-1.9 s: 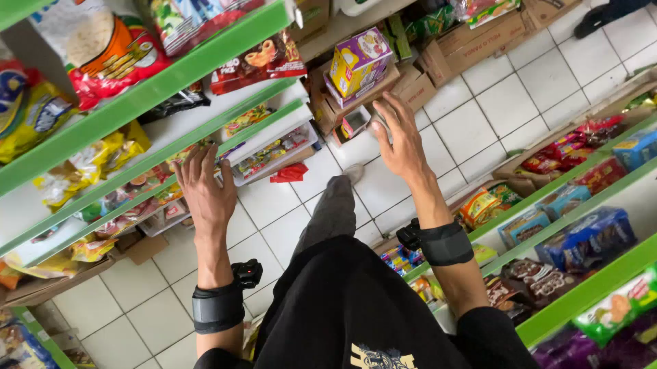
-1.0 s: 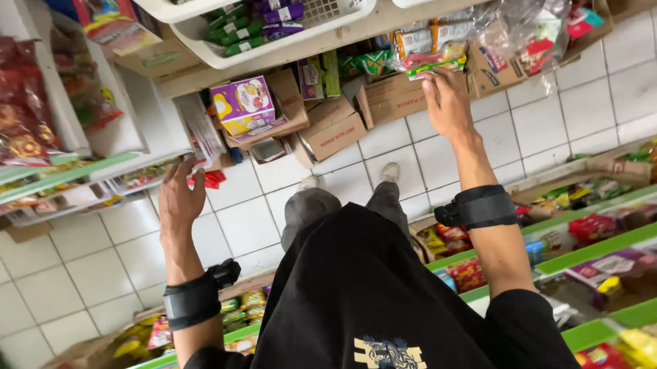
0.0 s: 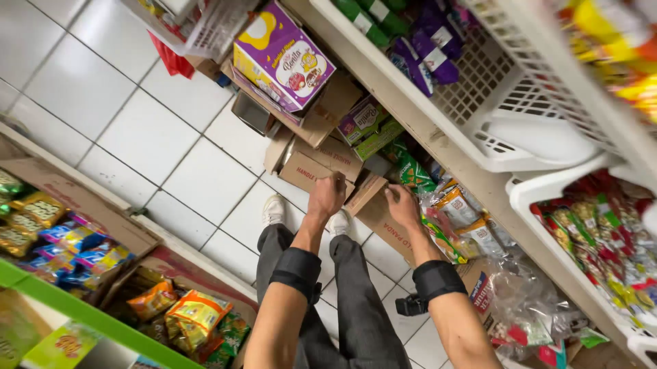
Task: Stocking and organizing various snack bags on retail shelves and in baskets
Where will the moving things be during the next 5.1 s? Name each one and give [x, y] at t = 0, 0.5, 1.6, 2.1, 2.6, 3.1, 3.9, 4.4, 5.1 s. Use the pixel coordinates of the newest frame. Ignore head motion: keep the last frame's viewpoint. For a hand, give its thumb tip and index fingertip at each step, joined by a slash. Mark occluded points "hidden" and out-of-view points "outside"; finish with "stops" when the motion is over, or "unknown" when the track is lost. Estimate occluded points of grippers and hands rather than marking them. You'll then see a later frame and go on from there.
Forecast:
small green and purple cardboard snack box: [370, 127] [377, 125] [383, 166] [377, 180] stops
purple and lime Bonita snack pouch: hidden hidden hidden hidden [342, 195] [357, 264] [574, 103] [542, 53] [578, 25]
left hand: [342, 180]/[343, 178] [343, 202]/[343, 199] [360, 176]/[356, 166] [351, 196]/[344, 185] [347, 204]/[344, 194] [373, 255]/[364, 240] [400, 228]/[388, 211] [380, 203]/[374, 191] [378, 171]/[375, 152]
right hand: [386, 191]/[390, 185] [374, 144]/[399, 134] [394, 184]/[398, 168] [399, 199]/[400, 184] [361, 194]/[359, 175] [361, 266]/[366, 226] [558, 107]/[598, 84] [550, 61]/[547, 53] [577, 30]/[575, 22]

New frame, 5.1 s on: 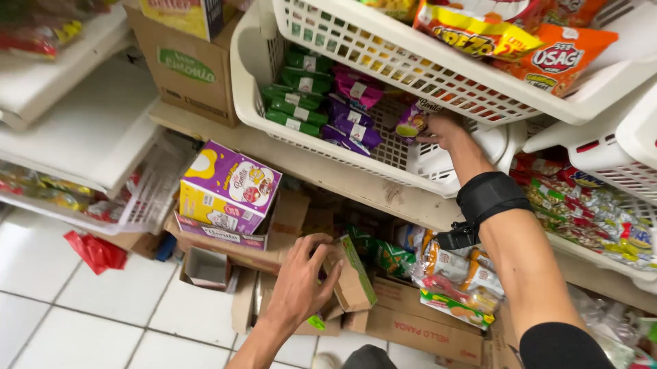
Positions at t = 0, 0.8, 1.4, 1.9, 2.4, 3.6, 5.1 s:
purple and lime Bonita snack pouch: [417, 117] [413, 101] [432, 110] [465, 125] [465, 125] [463, 144] hidden
purple and lime Bonita snack pouch: hidden hidden hidden hidden hidden [445, 216] [438, 91]
left hand: [339, 264]/[330, 250] [359, 233]/[359, 220] [364, 212]/[362, 202] [395, 137]/[390, 132] [415, 119]/[411, 112] [459, 126]/[488, 126] [431, 86]/[430, 74]
right hand: [420, 119]/[415, 115] [429, 91]/[439, 76] unknown

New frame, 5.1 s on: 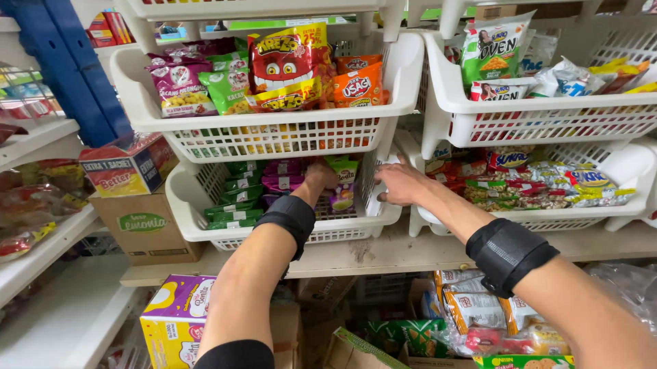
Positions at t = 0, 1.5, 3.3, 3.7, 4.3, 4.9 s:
purple and lime Bonita snack pouch: hidden hidden hidden hidden outside [328, 340]
left hand: [334, 183]/[331, 176] [348, 197]/[344, 200] [363, 187]/[355, 180] [321, 284]/[315, 281] [305, 323]/[303, 305] [300, 324]/[318, 299]
right hand: [382, 200]/[379, 182] [378, 205]/[379, 197] [385, 202]/[384, 190] [339, 356]/[345, 349] outside [339, 324]/[336, 314]

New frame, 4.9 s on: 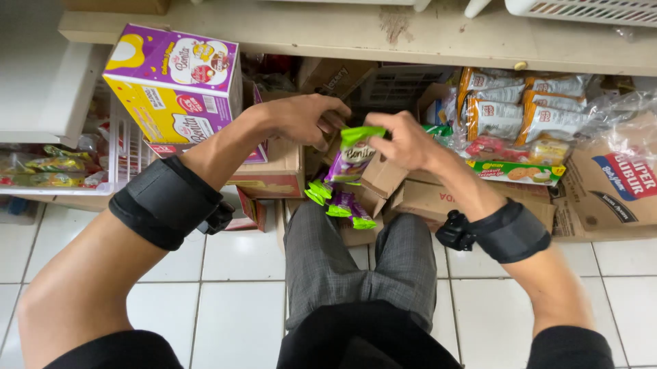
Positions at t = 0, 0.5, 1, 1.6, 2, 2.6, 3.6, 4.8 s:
purple and lime Bonita snack pouch: [353, 155] outside outside outside outside hidden hidden hidden
purple and lime Bonita snack pouch: [361, 216] [361, 216] [361, 216] [361, 216] [361, 216] [361, 216] [351, 202] outside
left hand: [322, 134]/[343, 110] outside outside outside outside [390, 125]/[381, 120] [328, 146]/[330, 136] outside
right hand: [369, 140]/[366, 128] outside outside outside outside [371, 156]/[377, 146] [362, 203]/[363, 196] outside

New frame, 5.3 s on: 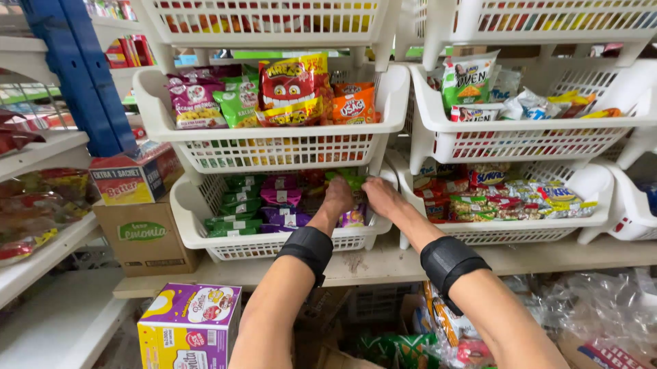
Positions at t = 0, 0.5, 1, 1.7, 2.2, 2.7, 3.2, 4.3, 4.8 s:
purple and lime Bonita snack pouch: outside outside outside [345, 302] [365, 212] [364, 207] [363, 205] hidden hidden
left hand: [349, 198]/[339, 182] [351, 206]/[342, 187] [324, 283]/[320, 277] [312, 276]/[328, 254] [370, 216]/[358, 204] [371, 224]/[357, 209] [360, 225]/[350, 220] unknown
right hand: [375, 193]/[365, 187] [372, 201]/[372, 195] outside [363, 305]/[355, 286] [373, 206]/[370, 188] [378, 212]/[370, 195] [388, 216]/[381, 211] outside outside

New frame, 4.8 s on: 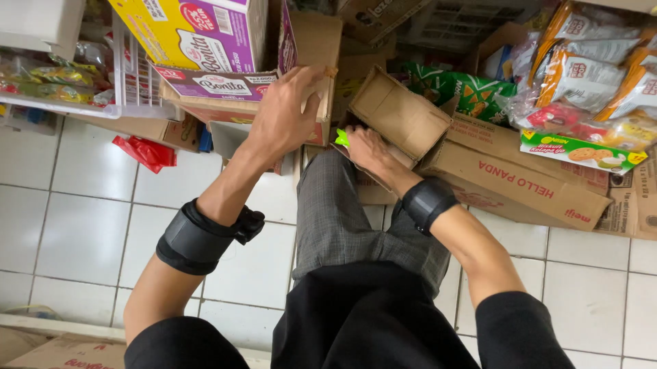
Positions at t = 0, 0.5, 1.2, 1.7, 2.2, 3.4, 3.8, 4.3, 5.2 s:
bunch of purple and lime Bonita snack pouches: [344, 137] [476, 29] outside outside outside hidden hidden hidden hidden
green tortilla chip bag: [480, 97] [480, 97] [480, 97] [480, 97] [480, 97] [480, 97] [480, 97] [450, 67] [499, 66]
left hand: [314, 97]/[321, 70] [436, 98]/outside outside outside outside [394, 26]/outside [296, 172]/[300, 153] [262, 217]/[261, 208] [305, 195]/[310, 184]
right hand: [352, 143]/[353, 134] [507, 32]/outside outside outside outside [556, 2]/[556, 5] [466, 103]/[476, 85] [473, 82]/[471, 58] [519, 77]/[525, 66]

